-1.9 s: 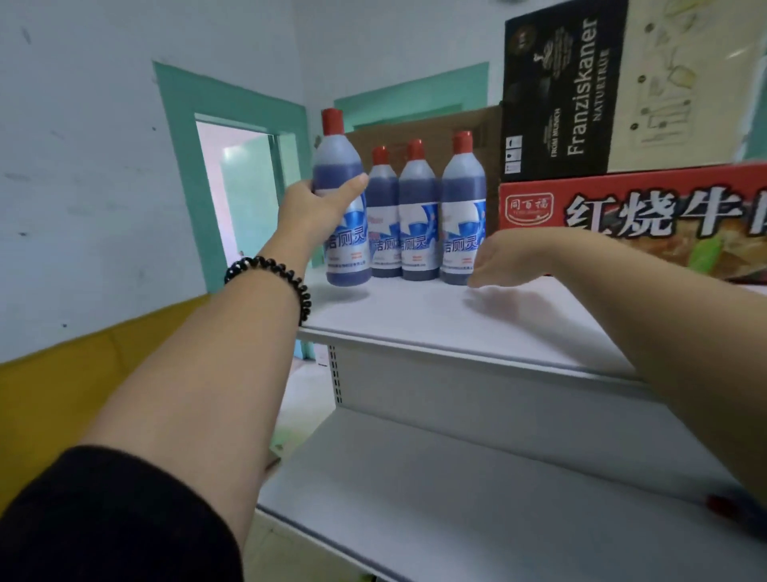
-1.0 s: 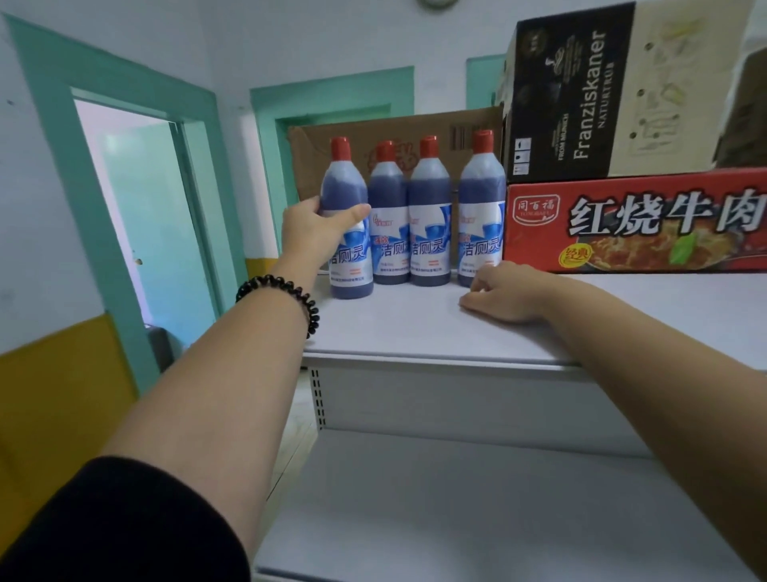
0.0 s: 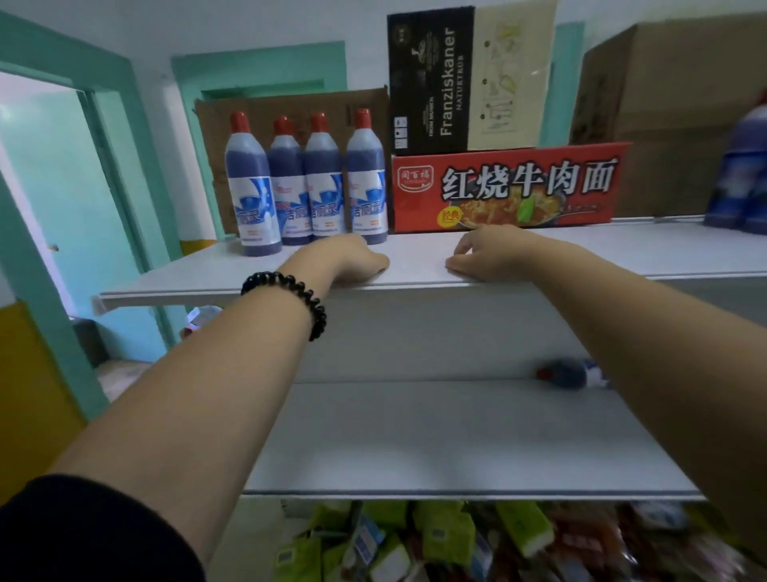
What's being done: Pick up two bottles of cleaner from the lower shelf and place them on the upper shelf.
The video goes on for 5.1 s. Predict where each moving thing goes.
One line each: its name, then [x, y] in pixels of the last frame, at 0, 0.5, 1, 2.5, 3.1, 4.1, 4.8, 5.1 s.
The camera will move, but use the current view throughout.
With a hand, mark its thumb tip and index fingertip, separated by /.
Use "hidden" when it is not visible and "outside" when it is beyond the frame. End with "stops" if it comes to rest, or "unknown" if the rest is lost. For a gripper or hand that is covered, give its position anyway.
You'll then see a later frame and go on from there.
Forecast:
blue cleaner bottle with white label: [573, 374] [573, 374] hidden [564, 388] [603, 415] [728, 401] outside outside
blue cleaner bottle with white label: hidden outside outside [752, 388] [710, 410] outside outside outside
left hand: [381, 254]/[354, 246] outside [733, 395]/[691, 392] [624, 366]/[597, 370] [674, 408]/[638, 410] outside outside outside
right hand: [446, 258]/[460, 265] outside outside [715, 361]/[730, 378] [693, 418]/[710, 409] outside outside outside

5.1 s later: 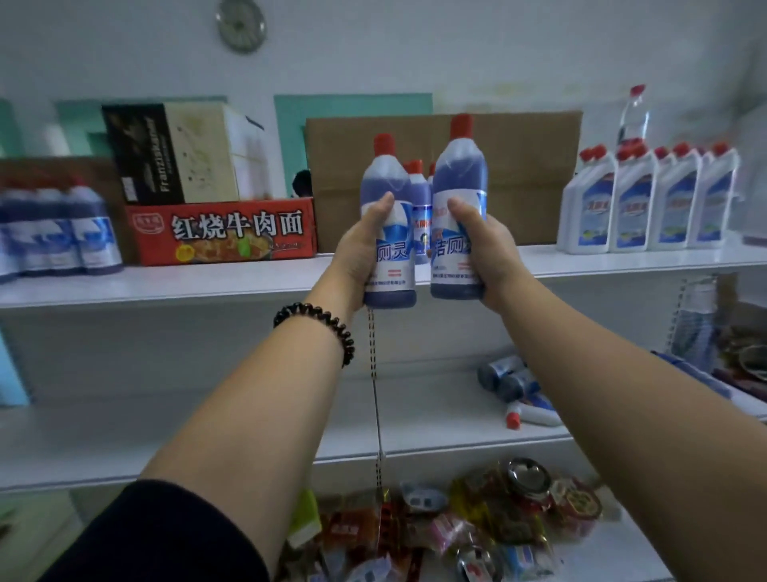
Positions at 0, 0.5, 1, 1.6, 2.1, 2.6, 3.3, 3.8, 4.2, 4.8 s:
blue cleaner bottle with white label: [388, 226] [277, 231] [20, 223] outside outside [0, 229] stops
blue cleaner bottle with white label: [459, 212] [349, 213] [123, 212] [43, 218] [36, 228] [40, 228] stops
left hand: [403, 204]/[408, 221] [292, 211]/[300, 222] [33, 205]/[47, 215] outside [2, 230]/outside [5, 228]/outside [5, 235]/outside [1, 238]/outside [15, 288]/[22, 296] [167, 297]/[175, 302]
right hand: [443, 206]/[440, 217] [322, 211]/[338, 213] [79, 214]/[120, 210] [5, 219]/[46, 217] [12, 245]/[46, 233] [30, 257]/[58, 239] [31, 254]/[64, 236] [34, 258]/[69, 243] [35, 286]/[63, 289] [165, 303]/[194, 298]

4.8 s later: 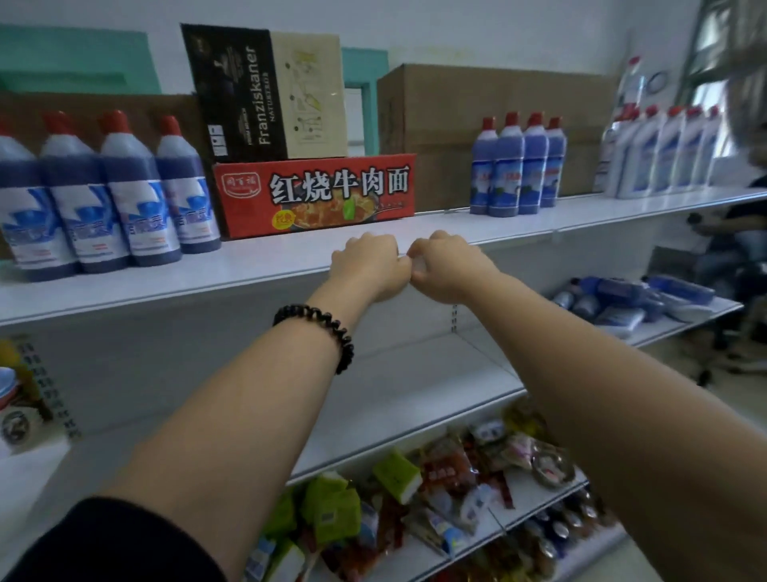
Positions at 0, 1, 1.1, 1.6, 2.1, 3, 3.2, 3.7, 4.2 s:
blue cleaner bottle with white label: hidden [588, 310] [588, 310] [588, 310] [592, 303] [579, 282] [593, 285] [643, 287] [687, 227]
blue cleaner bottle with cartoon label: hidden [617, 289] [617, 289] [617, 289] [612, 286] [626, 272] [636, 277] [687, 283] [746, 217]
left hand: [401, 257]/[389, 264] [601, 311]/[592, 316] [594, 303]/[588, 309] [591, 301]/[585, 302] [618, 291]/[601, 292] [586, 270]/[587, 282] [608, 268]/[604, 282] [658, 270]/[667, 288] [725, 210]/[696, 227]
right hand: [406, 263]/[409, 257] [668, 317]/[664, 311] [661, 312]/[657, 306] [644, 299]/[640, 288] [617, 292]/[618, 278] [629, 264]/[618, 276] [638, 264]/[624, 279] [687, 272]/[669, 285] [754, 207]/[714, 220]

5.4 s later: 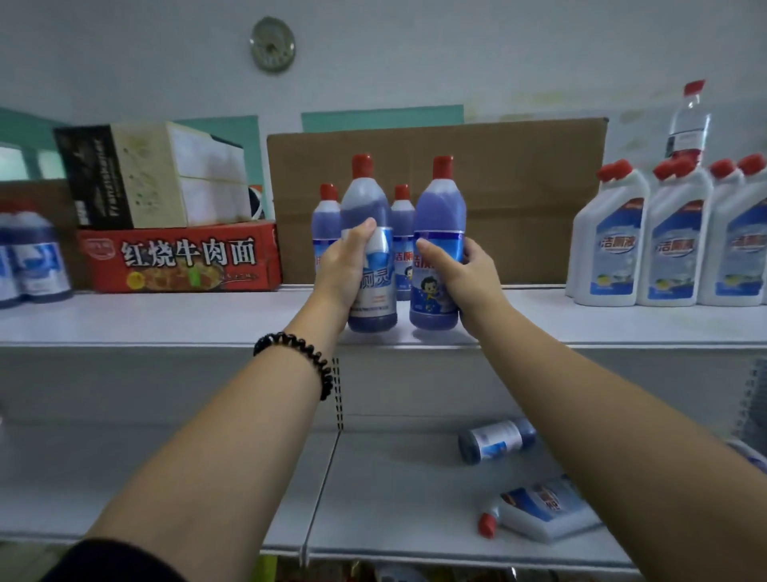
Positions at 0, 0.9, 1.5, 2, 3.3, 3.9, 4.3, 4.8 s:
blue cleaner bottle with white label: [368, 246] [357, 253] [355, 253] [356, 253] outside outside outside outside
blue cleaner bottle with cartoon label: [437, 246] [407, 248] [406, 247] [406, 247] hidden hidden hidden hidden
left hand: [377, 223]/[390, 240] [373, 239]/[380, 250] [369, 240]/[374, 251] [375, 242]/[367, 252] outside outside outside outside
right hand: [416, 245]/[431, 242] [398, 283]/[411, 263] [403, 282]/[413, 264] [399, 295]/[415, 292] [68, 323]/[94, 326] [26, 306]/[37, 301] [43, 309]/[77, 310] [34, 305]/[65, 307]

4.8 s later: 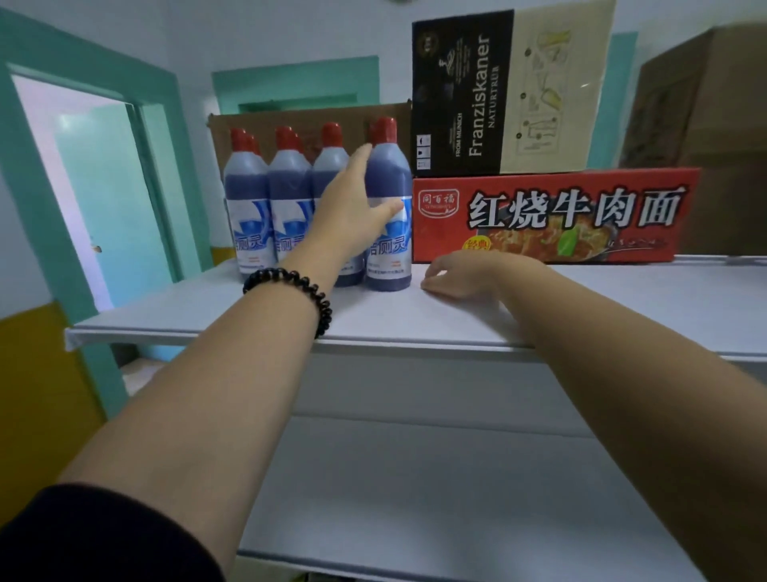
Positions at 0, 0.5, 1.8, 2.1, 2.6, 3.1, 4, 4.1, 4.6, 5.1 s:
left hand: [395, 199]/[368, 142] [388, 198]/[368, 142] [714, 362]/[652, 354] outside outside outside outside outside outside outside
right hand: [422, 281]/[430, 283] [424, 280]/[430, 279] outside/[765, 347] outside outside outside outside outside outside outside

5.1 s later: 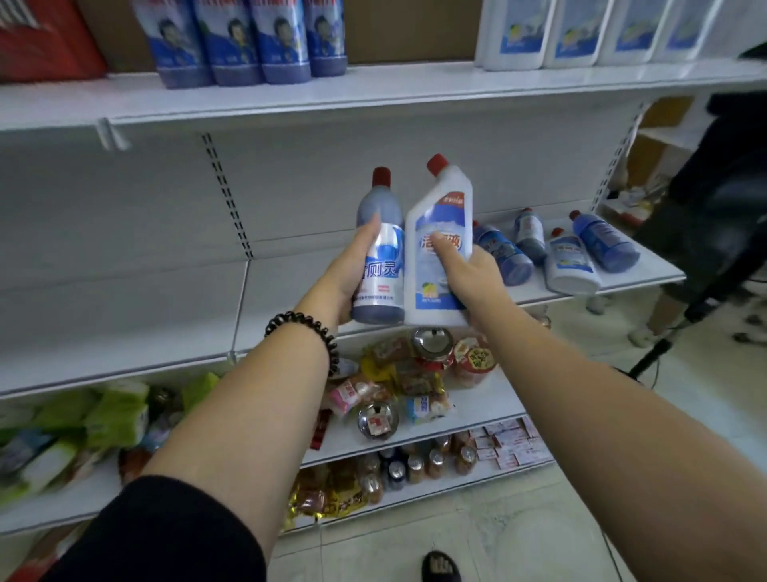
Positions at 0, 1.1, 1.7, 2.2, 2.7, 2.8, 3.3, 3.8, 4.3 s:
blue cleaner bottle with white label: [379, 250] outside outside outside outside outside outside outside outside
white angled-neck cleaner bottle: [437, 248] outside outside outside outside outside outside outside outside
left hand: [386, 221]/[404, 255] outside outside outside outside outside outside outside outside
right hand: [434, 232]/[434, 251] outside outside outside outside outside outside/[553, 3] [566, 72]/[566, 89] [458, 83]/[453, 90]

